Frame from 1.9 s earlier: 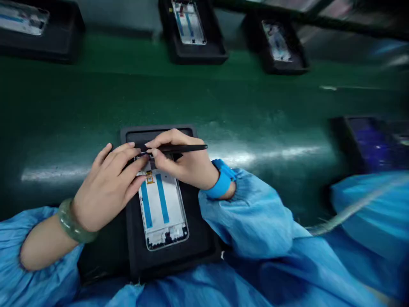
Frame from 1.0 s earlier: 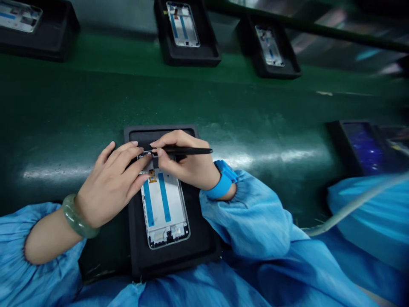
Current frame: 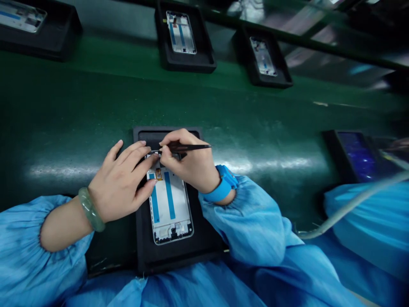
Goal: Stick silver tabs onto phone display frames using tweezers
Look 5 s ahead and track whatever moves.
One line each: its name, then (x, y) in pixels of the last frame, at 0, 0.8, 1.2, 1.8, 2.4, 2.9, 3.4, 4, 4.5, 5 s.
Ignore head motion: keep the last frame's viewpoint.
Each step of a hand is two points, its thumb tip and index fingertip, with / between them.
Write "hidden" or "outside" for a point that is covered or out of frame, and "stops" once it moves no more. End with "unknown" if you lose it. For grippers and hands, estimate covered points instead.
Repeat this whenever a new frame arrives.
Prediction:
black tweezers: (184, 148) (183, 152) (173, 136) (179, 142) (228, 94) (193, 40) (202, 88) (224, 195) (151, 208) (183, 210)
black tray with phone frame: (176, 200) (176, 200) (176, 200) (176, 200) (176, 200) (175, 188) (87, 56) (88, 24) (82, 30) (82, 30)
black tray with phone frame: (185, 35) (185, 35) (185, 35) (185, 35) (185, 35) (161, 26) (158, 90) (153, 174) (148, 168) (148, 168)
left hand: (152, 179)/(157, 157) (151, 180)/(156, 159) (151, 178)/(156, 159) (151, 179)/(156, 157) (157, 175)/(160, 158) (212, 192)/(196, 179) (117, 100)/(109, 87) (109, 54)/(97, 33) unknown
right hand: (167, 147)/(163, 146) (162, 150)/(158, 149) (157, 141)/(152, 139) (163, 144)/(160, 143) (210, 87)/(201, 96) (187, 52)/(195, 52) unknown

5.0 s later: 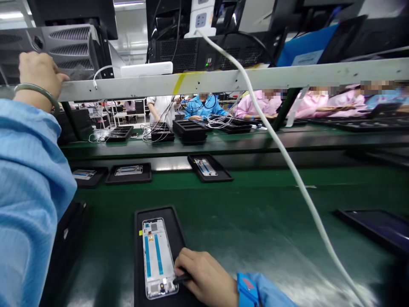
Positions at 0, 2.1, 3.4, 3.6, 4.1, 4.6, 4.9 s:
black tweezers: (182, 278) (264, 266) (256, 270) (255, 269) (255, 274) stops
clear sheet of silver tabs: hidden (219, 246) (220, 235) (220, 234) (233, 249) (235, 255) (241, 261)
right hand: (182, 273)/(177, 274) (243, 266)/(238, 264) (233, 260)/(234, 255) (232, 261)/(233, 255) (233, 261)/(234, 271) (232, 259)/(234, 272) (231, 260)/(228, 262)

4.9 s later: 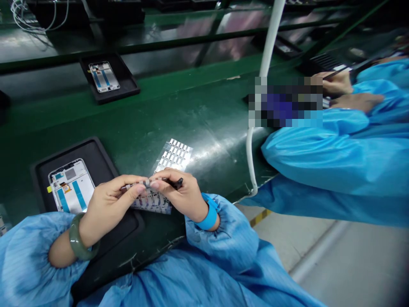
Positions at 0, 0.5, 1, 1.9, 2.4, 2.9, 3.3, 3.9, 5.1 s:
black tweezers: (175, 183) (173, 179) (194, 160) (188, 113) (169, 111) (155, 116) (106, 156) (85, 141) (87, 148)
clear sheet of silver tabs: (164, 175) (162, 178) (180, 156) (142, 142) stops
small silver tab: hidden hidden hidden hidden hidden (129, 136) (90, 190) (71, 169) (72, 173)
left hand: (144, 186)/(146, 181) (141, 188)/(144, 185) (144, 177)/(142, 151) (163, 166)/(162, 153) (163, 164)/(162, 151) (134, 144)/(137, 148) (94, 189)/(94, 204) (84, 197)/(79, 181) (82, 195)/(82, 178)
right hand: (151, 182)/(149, 184) (163, 178)/(152, 171) (194, 161)/(197, 150) (170, 108)/(172, 118) (158, 113)/(161, 110) (136, 112)/(139, 111) (77, 166)/(89, 156) (63, 151)/(73, 147) (70, 159)/(74, 155)

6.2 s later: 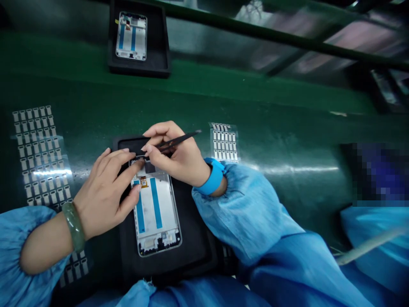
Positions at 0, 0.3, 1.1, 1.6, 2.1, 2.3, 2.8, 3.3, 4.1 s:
right hand: (145, 149)/(145, 137) (146, 150)/(142, 143) (146, 150)/(143, 149) (142, 150)/(141, 145) (143, 150)/(142, 147) (143, 150)/(141, 148) (144, 149)/(144, 148) (142, 148)/(146, 143) (142, 150)/(145, 148)

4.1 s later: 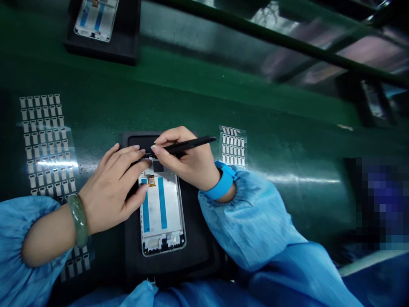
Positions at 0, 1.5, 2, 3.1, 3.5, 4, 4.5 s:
black tweezers: (183, 146) (180, 156) (181, 150) (174, 147) (179, 140) (182, 145) (184, 142)
right hand: (154, 148)/(157, 146) (151, 156)/(153, 152) (155, 150)/(155, 151) (149, 147)/(148, 144) (155, 141)/(153, 139) (158, 143)/(156, 143) (159, 142)/(157, 141)

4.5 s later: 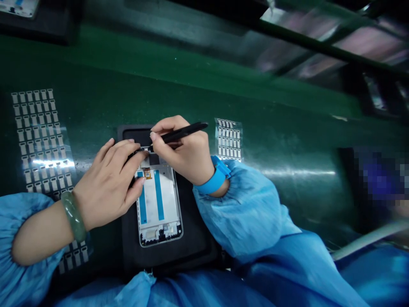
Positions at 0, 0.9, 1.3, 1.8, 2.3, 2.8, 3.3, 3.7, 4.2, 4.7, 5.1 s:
black tweezers: (179, 134) (176, 135) (174, 139) (176, 139) (208, 123) (217, 77) (294, 59) (329, 151) (302, 138) (268, 112) (333, 106)
black tray with phone frame: (165, 198) (165, 198) (165, 198) (165, 198) (165, 198) (158, 123) (167, 34) stops
black tray with phone frame: (33, 10) (33, 10) (33, 10) (33, 10) (33, 10) (33, 10) outside (74, 26) (155, 194) (162, 207) (162, 207)
small silver tab: hidden hidden hidden hidden hidden hidden hidden hidden hidden (237, 123) (275, 119)
right hand: (154, 134)/(152, 134) (151, 139)/(146, 139) (150, 138)/(149, 139) (152, 138)/(151, 140) (176, 119)/(167, 118) (205, 85)/(206, 84) (267, 49)/(246, 75) (279, 140)/(272, 137) (288, 126)/(276, 129) (253, 108)/(260, 106) (325, 90)/(302, 87)

